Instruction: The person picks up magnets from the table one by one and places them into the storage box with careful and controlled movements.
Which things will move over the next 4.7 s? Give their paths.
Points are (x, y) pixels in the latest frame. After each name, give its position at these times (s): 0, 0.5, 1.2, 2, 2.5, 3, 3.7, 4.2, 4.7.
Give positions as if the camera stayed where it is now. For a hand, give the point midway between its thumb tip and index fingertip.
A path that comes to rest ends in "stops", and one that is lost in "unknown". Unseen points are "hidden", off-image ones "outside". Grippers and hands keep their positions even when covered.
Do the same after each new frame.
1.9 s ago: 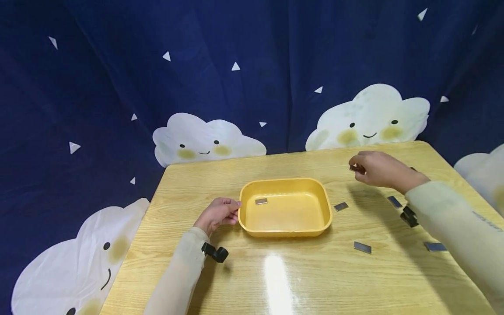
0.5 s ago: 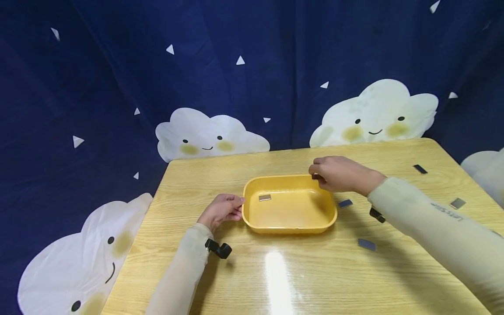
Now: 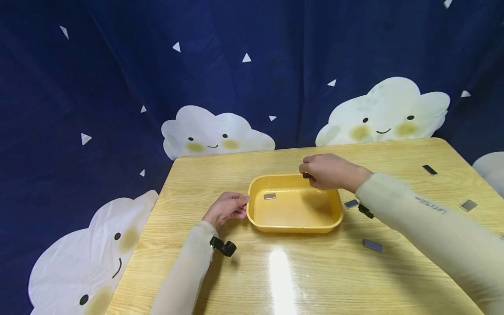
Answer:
small rectangular metal magnet: (307, 176) (293, 181) (292, 190) (291, 194) (290, 197) hidden hidden (295, 194) (295, 194)
right hand: (312, 177) (298, 181) (297, 191) (297, 192) (295, 194) (293, 193) (295, 191) (302, 175) (323, 170)

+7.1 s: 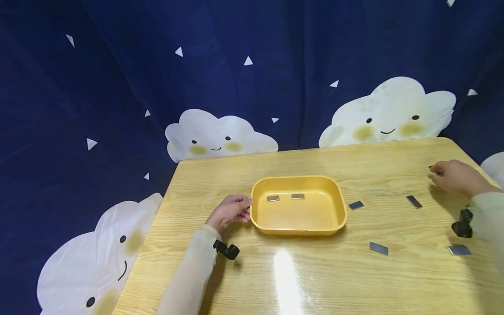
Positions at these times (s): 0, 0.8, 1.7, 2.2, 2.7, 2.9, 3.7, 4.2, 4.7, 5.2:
small rectangular metal magnet: (432, 169) hidden hidden hidden hidden (434, 175) (407, 158) (384, 155) (361, 166) (334, 182)

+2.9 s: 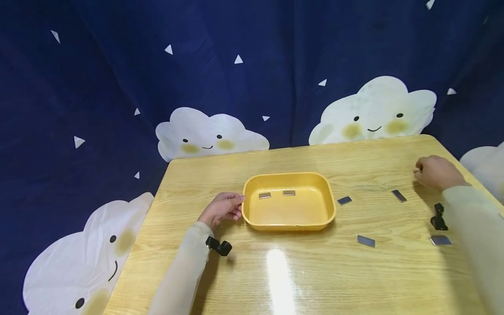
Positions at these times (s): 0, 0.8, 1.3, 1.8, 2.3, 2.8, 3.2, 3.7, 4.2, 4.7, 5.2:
small rectangular metal magnet: (417, 171) (392, 154) (370, 152) (348, 162) (323, 178) (311, 184) (305, 196) (308, 204) hidden hidden hidden
right hand: (422, 170) (391, 155) (369, 154) (349, 164) (322, 178) (313, 185) (306, 196) (312, 204) stops

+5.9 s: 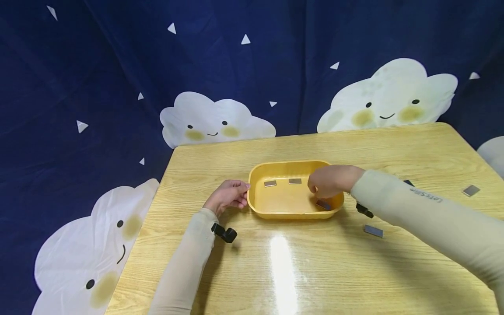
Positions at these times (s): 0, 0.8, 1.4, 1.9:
right hand: (320, 196) (332, 173) (360, 170) (378, 172)

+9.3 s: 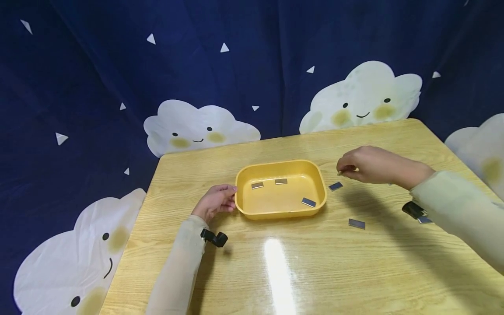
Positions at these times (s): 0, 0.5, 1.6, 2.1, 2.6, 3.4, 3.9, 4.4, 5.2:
small rectangular metal magnet: (341, 172) (329, 176) (298, 182) (305, 188) stops
right hand: (344, 176) (331, 178) (301, 183) (308, 181) (309, 177) (303, 172) (312, 164) (331, 164) (371, 168)

